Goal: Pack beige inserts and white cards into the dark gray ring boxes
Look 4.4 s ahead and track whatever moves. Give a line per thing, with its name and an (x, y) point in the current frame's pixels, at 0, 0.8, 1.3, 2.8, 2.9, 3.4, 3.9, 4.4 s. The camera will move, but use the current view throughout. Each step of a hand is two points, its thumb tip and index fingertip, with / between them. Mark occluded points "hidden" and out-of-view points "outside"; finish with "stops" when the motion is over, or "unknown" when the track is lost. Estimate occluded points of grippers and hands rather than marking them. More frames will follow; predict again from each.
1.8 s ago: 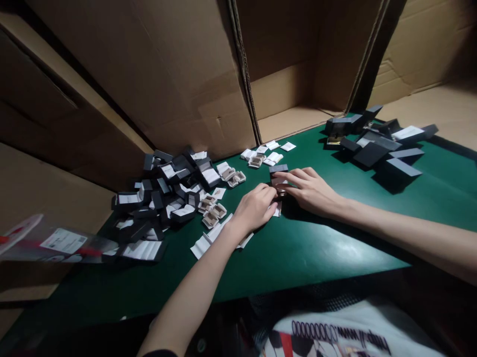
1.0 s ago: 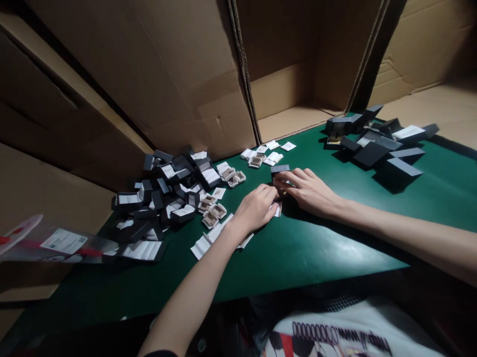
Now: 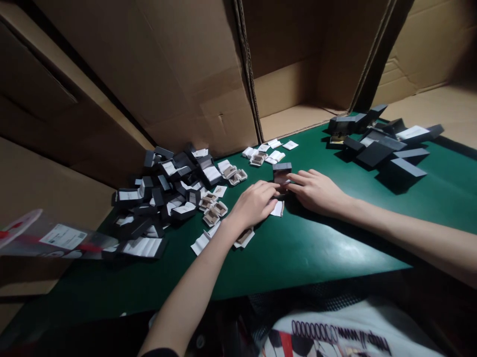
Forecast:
white and beige ring insert: (238, 178) (241, 173) (244, 181) (279, 184) (280, 183) (293, 175) (289, 181) (284, 186)
left hand: (275, 200)/(280, 196) (241, 186)/(247, 177) (240, 189)/(252, 175) (288, 196)/(278, 176) (288, 196)/(277, 177) (277, 196)/(282, 189) (276, 197)/(284, 193) (278, 199)/(279, 197)
right hand: (296, 189)/(288, 190) (300, 184)/(292, 184) (302, 183)/(289, 187) (287, 199)/(286, 184) (287, 198)/(285, 182) (299, 182)/(292, 173) (293, 187)/(284, 182) (289, 190)/(281, 186)

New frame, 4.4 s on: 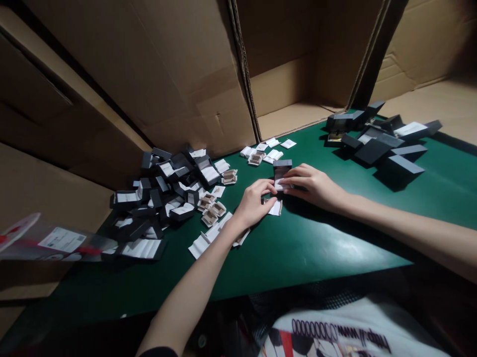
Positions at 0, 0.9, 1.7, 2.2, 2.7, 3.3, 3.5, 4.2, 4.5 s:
dark gray ring box: (282, 176) (283, 183) (283, 184) (282, 183) (281, 183) (280, 185) (280, 185) (278, 182) (280, 186)
white and beige ring insert: (281, 185) (276, 192) (276, 190) (276, 191) (276, 189) (276, 196) (275, 197) (280, 190) (280, 194)
left hand: (276, 199)/(277, 196) (275, 197)/(272, 196) (273, 197)/(273, 197) (272, 197)/(275, 198) (278, 194)/(277, 200) (271, 194)/(275, 198) (269, 196)/(272, 200) (273, 198)/(278, 200) (262, 187)/(269, 187)
right hand: (286, 189)/(279, 185) (284, 192)/(278, 191) (284, 189)/(283, 190) (284, 189)/(283, 192) (285, 192)/(286, 195) (287, 194)/(284, 194) (287, 193)/(284, 194) (291, 183)/(282, 186) (297, 187)/(286, 192)

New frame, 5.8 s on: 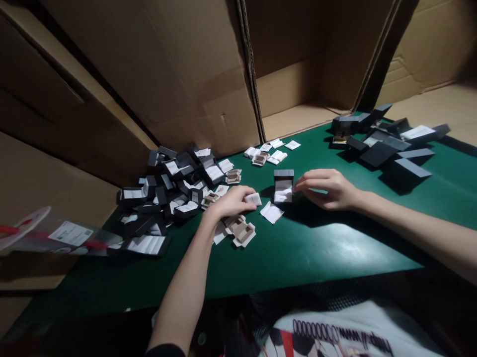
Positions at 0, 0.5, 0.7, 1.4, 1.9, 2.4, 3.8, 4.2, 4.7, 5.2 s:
dark gray ring box: (283, 186) (283, 186) (283, 186) (284, 185) (288, 194) (289, 195) (290, 194) stops
white and beige ring insert: (283, 195) hidden hidden hidden (290, 200) (290, 200) (291, 200) (294, 202) stops
small white card: (253, 199) (276, 190) (285, 189) (283, 193) (285, 187) (285, 187) (288, 187) (293, 187) stops
left hand: (258, 208)/(258, 203) (278, 191)/(269, 190) (287, 197)/(276, 195) (283, 205)/(279, 167) (293, 206)/(281, 172) (294, 206)/(283, 173) (296, 209)/(288, 190) (297, 210)/(290, 191) (297, 210)/(291, 189) (297, 216)/(291, 190)
right hand: (305, 193)/(295, 196) (291, 196)/(286, 194) (289, 193)/(287, 194) (289, 192)/(288, 194) (293, 185)/(293, 188) (293, 186)/(290, 188) (293, 183)/(289, 179) (294, 185)/(292, 180) (294, 189)/(294, 179) (296, 185)/(294, 181)

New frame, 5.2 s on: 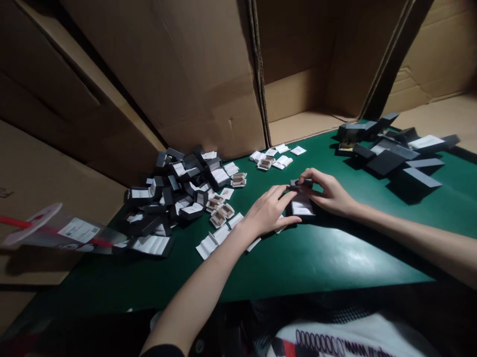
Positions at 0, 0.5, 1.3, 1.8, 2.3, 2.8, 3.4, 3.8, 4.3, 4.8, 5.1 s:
dark gray ring box: (301, 199) (275, 178) (233, 166) (222, 166) (222, 166) (250, 180) (247, 175) (248, 174) (250, 175) (251, 173) (255, 176)
white and beige ring insert: (302, 208) (277, 187) (237, 170) (226, 169) (226, 170) (254, 185) (250, 179) (252, 179) (254, 180) (257, 181) (259, 181)
small white card: (301, 193) (274, 174) hidden hidden hidden hidden hidden hidden (251, 177) (252, 175) (253, 172)
white and beige ring insert: (238, 180) (238, 180) (238, 180) (238, 180) (239, 188) (288, 200) stops
white ridged ring insert: (231, 169) (231, 169) hidden hidden hidden (275, 183) (277, 179) stops
left hand: (303, 221)/(297, 194) (276, 197)/(270, 173) (239, 177)/(228, 161) (228, 176)/(217, 160) (228, 177)/(218, 161) (254, 193)/(248, 182) (247, 187)/(243, 183) (247, 188)/(247, 180) (250, 188)/(247, 180) (250, 182)/(241, 163) (249, 178)/(246, 165)
right hand: (303, 190)/(301, 186) (299, 181)/(294, 170) (299, 181)/(295, 183) (251, 187)/(237, 175) (239, 185)/(234, 182) (291, 197)/(279, 192) (300, 187)/(293, 183) (278, 179)/(268, 178) (256, 170)/(253, 172) (255, 165)/(255, 167) (254, 167)/(256, 169)

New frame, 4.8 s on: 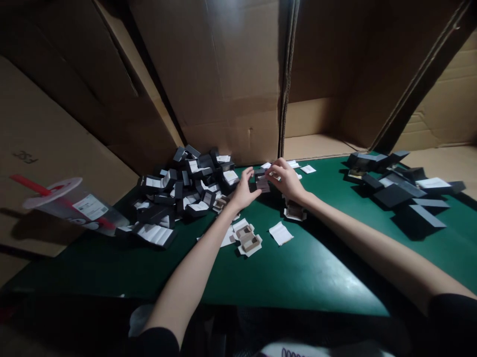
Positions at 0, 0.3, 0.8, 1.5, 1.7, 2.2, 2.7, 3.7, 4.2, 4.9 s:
dark gray ring box: (262, 181) (266, 185) (265, 192) (260, 174) (248, 170) (240, 163) stops
white and beige ring insert: (266, 190) (268, 191) (267, 199) (259, 181) (244, 175) hidden hidden hidden hidden hidden
small white card: (262, 183) (264, 181) (259, 182) (266, 192) (268, 195) (273, 204) (270, 201) (292, 209) (276, 192) (291, 198)
white and beige ring insert: (294, 211) (294, 211) (294, 211) (294, 211) (294, 211) (294, 211) (294, 211) (273, 192) (268, 189) (260, 186)
dark gray ring box: (356, 167) (356, 167) (356, 167) (356, 167) (356, 167) (353, 165) (349, 164) (315, 200) (303, 196) (308, 189)
left hand: (259, 190)/(254, 170) (258, 186)/(257, 173) (257, 187)/(259, 180) (249, 198)/(247, 195) (255, 202)/(256, 198) (266, 205)/(279, 204) (265, 205)/(276, 195) (295, 214)/(285, 181) (278, 197)/(270, 178) (294, 203)/(288, 189)
right hand: (267, 175)/(267, 176) (267, 176)/(268, 178) (267, 183)/(265, 179) (265, 171)/(264, 168) (254, 172)/(252, 163) (322, 157)/(324, 145) (353, 155)/(346, 148) (310, 195)/(306, 185) (311, 193)/(309, 182) (304, 202)/(301, 200)

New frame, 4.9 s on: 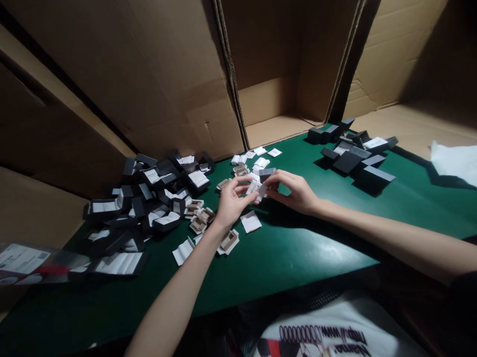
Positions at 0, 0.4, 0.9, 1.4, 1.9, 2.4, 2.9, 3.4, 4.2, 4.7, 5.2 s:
small white card: (256, 190) (257, 191) (259, 194) (259, 191) (293, 163) (293, 166) (292, 169) (292, 169) (292, 169) (292, 169) hidden
small white card: (250, 222) (250, 222) (250, 222) (250, 222) (250, 222) (250, 222) (251, 223) (257, 227) (265, 177) (261, 186) (267, 184)
dark gray ring box: (268, 179) (268, 179) (268, 179) (268, 179) (268, 179) (268, 179) (268, 179) (268, 179) (269, 192) (263, 196) (263, 188)
left hand: (261, 194)/(254, 180) (255, 186)/(256, 182) (260, 196)/(259, 192) (261, 197)/(257, 185) (236, 189)/(241, 184) (232, 194)/(237, 182) (230, 189)/(233, 184) (221, 179)/(218, 173) (260, 210)/(273, 200) (257, 205)/(265, 204) (260, 203)/(264, 203)
right hand: (270, 191)/(266, 189) (270, 193)/(266, 195) (270, 194)/(267, 190) (267, 198)/(260, 184) (291, 162)/(292, 155) (287, 177)/(278, 180) (263, 224)/(259, 227) (269, 224)/(262, 219) (276, 180)/(274, 181) (273, 186)/(267, 186) (273, 183)/(269, 179)

